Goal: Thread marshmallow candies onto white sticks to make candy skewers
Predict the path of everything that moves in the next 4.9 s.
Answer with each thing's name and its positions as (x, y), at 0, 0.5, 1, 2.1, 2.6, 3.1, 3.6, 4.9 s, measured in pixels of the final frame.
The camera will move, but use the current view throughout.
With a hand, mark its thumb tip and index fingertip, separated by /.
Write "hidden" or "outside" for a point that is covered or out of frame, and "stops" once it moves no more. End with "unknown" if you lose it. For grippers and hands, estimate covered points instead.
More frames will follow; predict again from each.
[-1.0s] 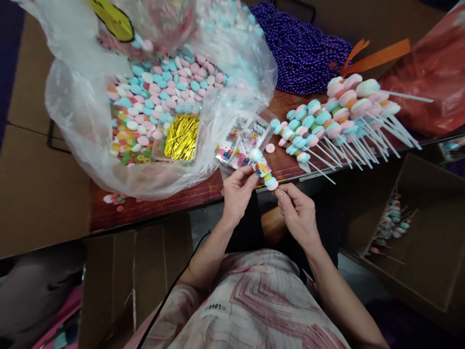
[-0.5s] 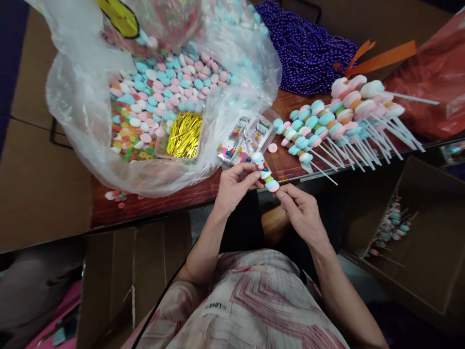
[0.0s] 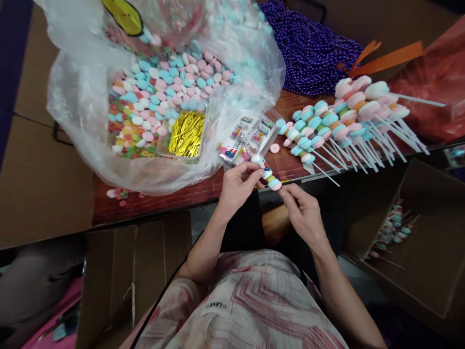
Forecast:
pastel marshmallow skewer: (267, 174) (265, 175) (267, 174) (273, 177) (273, 173) (270, 172) (270, 173) (250, 163)
clear printed candy wrapper: (261, 173) (258, 171) (258, 171) (267, 176) (269, 172) (266, 172) (267, 172) (247, 157)
left hand: (266, 170)/(262, 172) (257, 169)/(257, 173) (258, 169)/(267, 168) (262, 172)/(269, 176) (266, 174)/(270, 175) (262, 176)/(265, 179) (264, 181)/(267, 185) (260, 163)/(267, 165)
right hand: (280, 192)/(275, 197) (278, 192)/(273, 197) (280, 190)/(276, 194) (272, 178)/(269, 177) (273, 176)/(271, 177) (271, 179)/(268, 177) (273, 177)/(271, 176) (269, 195)/(262, 195)

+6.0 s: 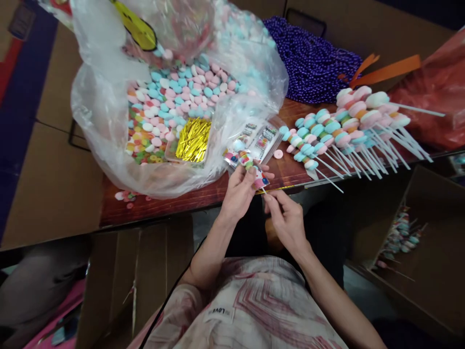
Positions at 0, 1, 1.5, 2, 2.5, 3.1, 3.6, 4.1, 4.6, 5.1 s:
pastel marshmallow skewer: (249, 166) (179, 158) (159, 157) (202, 144) (271, 153) (297, 173) (302, 176) (322, 187) (338, 210) hidden
clear printed candy wrapper: (248, 163) (174, 154) (156, 153) (202, 139) (273, 149) (300, 169) (305, 172) (325, 182) (338, 205) hidden
gold twist tie: hidden hidden hidden (206, 160) (250, 174) (283, 191) (297, 199) (310, 209) (332, 248) hidden
left hand: (258, 163)/(260, 164) (182, 170)/(193, 172) (168, 169)/(174, 180) (204, 163)/(203, 165) (263, 178)/(259, 179) (287, 188)/(284, 193) (296, 193)/(293, 195) (312, 193)/(316, 203) (344, 236)/(341, 235) (255, 154)/(260, 148)
right hand: (266, 196)/(263, 204) (210, 180)/(217, 189) (187, 130)/(184, 135) (211, 152)/(216, 144) (266, 176)/(270, 182) (285, 193)/(285, 191) (302, 200)/(294, 196) (318, 204)/(312, 208) (336, 241)/(323, 240) unknown

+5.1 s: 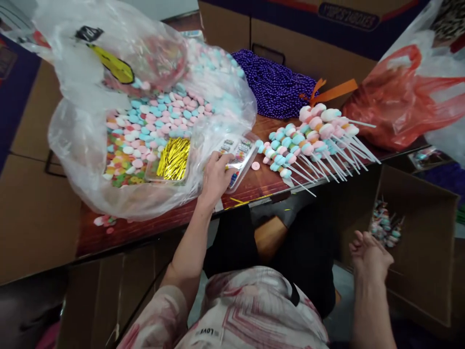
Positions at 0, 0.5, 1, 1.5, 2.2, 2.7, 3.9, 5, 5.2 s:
clear printed candy wrapper: (232, 163) (249, 166) (264, 201) (255, 196) (257, 191) (244, 182) (232, 171) (285, 125) (284, 122)
pastel marshmallow skewer: hidden hidden hidden hidden hidden (302, 143) (278, 173) (282, 174) (286, 175)
left hand: (232, 167)/(236, 161) (244, 170)/(243, 171) (254, 191)/(264, 196) (266, 193)/(261, 193) (253, 183)/(250, 186) (227, 171)/(226, 175) (219, 161)/(218, 168) (288, 130)/(290, 127) (285, 132)/(288, 127)

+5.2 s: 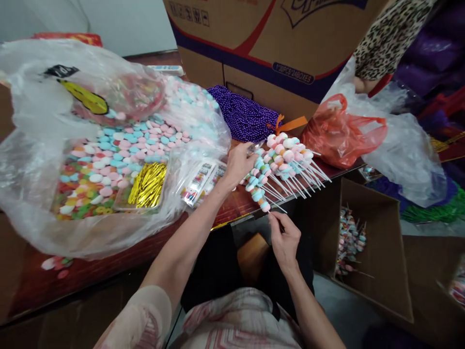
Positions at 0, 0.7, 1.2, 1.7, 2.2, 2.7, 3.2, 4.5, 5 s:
clear printed candy wrapper: (254, 148) (231, 196) (232, 201) (233, 204) (211, 210) (214, 214) (225, 215) (214, 207) (216, 210)
pastel marshmallow skewer: (258, 195) (248, 208) (246, 208) (244, 209) (255, 201) (242, 191) (245, 188) (241, 220) (229, 216)
left hand: (255, 157)/(257, 152) (233, 199)/(240, 195) (239, 199)/(244, 196) (239, 201)/(244, 197) (217, 192)/(227, 192) (215, 194)/(228, 193) (217, 206)/(221, 209) (201, 194)/(204, 198) (208, 200)/(215, 201)
right hand: (271, 216)/(267, 216) (265, 225)/(262, 227) (261, 224)/(256, 230) (255, 222)/(251, 228) (265, 221)/(263, 225) (234, 217)/(235, 218) (240, 210)/(241, 222) (258, 234)/(264, 250) (245, 230)/(255, 248)

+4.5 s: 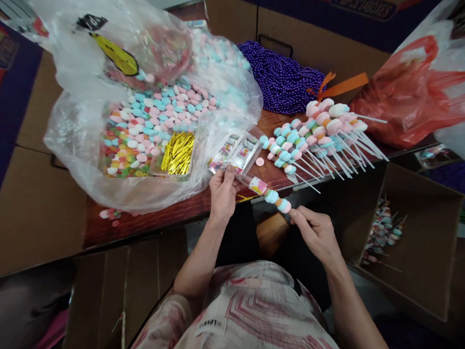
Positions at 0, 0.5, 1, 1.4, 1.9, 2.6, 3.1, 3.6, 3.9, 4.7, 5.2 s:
clear printed candy wrapper: (246, 179) (248, 183) (240, 178) (228, 177) (168, 177) (134, 160) (149, 152) (149, 157) (146, 154) (221, 158) (252, 165)
pastel marshmallow skewer: (271, 196) (260, 190) (242, 180) (228, 177) (172, 180) (138, 164) (152, 158) (153, 161) (150, 159) (221, 162) (250, 169)
gold twist tie: hidden hidden hidden hidden hidden (177, 137) (177, 128) (185, 156) (185, 163) (209, 176) (242, 187)
left hand: (235, 164)/(235, 170) (241, 171)/(246, 174) (246, 177)/(246, 175) (233, 181)/(240, 179) (185, 190)/(194, 182) (148, 176)/(153, 183) (161, 170)/(159, 176) (165, 173)/(158, 178) (163, 174)/(157, 179) (216, 176)/(217, 183) (242, 183)/(243, 189)
right hand: (290, 211)/(296, 228) (276, 206)/(286, 225) (262, 199)/(261, 202) (246, 196)/(245, 207) (198, 195)/(206, 213) (181, 137)/(181, 142) (175, 122)/(177, 123) (187, 156)/(186, 158) (187, 161)/(188, 165) (223, 180)/(228, 185) (247, 187)/(252, 193)

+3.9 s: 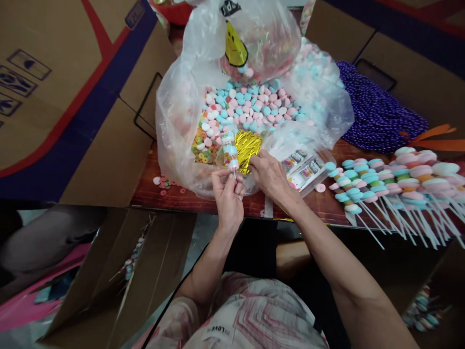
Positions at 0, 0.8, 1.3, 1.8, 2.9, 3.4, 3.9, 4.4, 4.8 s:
clear printed candy wrapper: (230, 148) (303, 179) (332, 198) (333, 196) (393, 245) hidden hidden hidden hidden
pastel marshmallow skewer: (231, 154) (300, 183) (328, 201) (329, 201) (389, 249) hidden hidden hidden hidden
gold twist tie: (248, 165) (282, 191) (311, 215) (323, 224) (370, 268) hidden hidden hidden hidden
clear printed candy wrapper: hidden hidden hidden hidden hidden (305, 180) (331, 202) (336, 223) (322, 227)
left hand: (238, 172)/(228, 174) (296, 197)/(286, 201) (318, 213)/(309, 217) (330, 218)/(317, 215) (386, 267)/(375, 269) (296, 182)/(298, 184) (332, 209)/(319, 207) (335, 219)/(321, 214) (337, 222)/(322, 221)
right hand: (252, 164)/(249, 168) (295, 201)/(294, 207) (316, 217)/(320, 226) (328, 229)/(320, 223) (366, 274)/(353, 275) (437, 304)/(437, 302) (324, 220)/(322, 217) (344, 233)/(336, 243) (338, 229)/(328, 237)

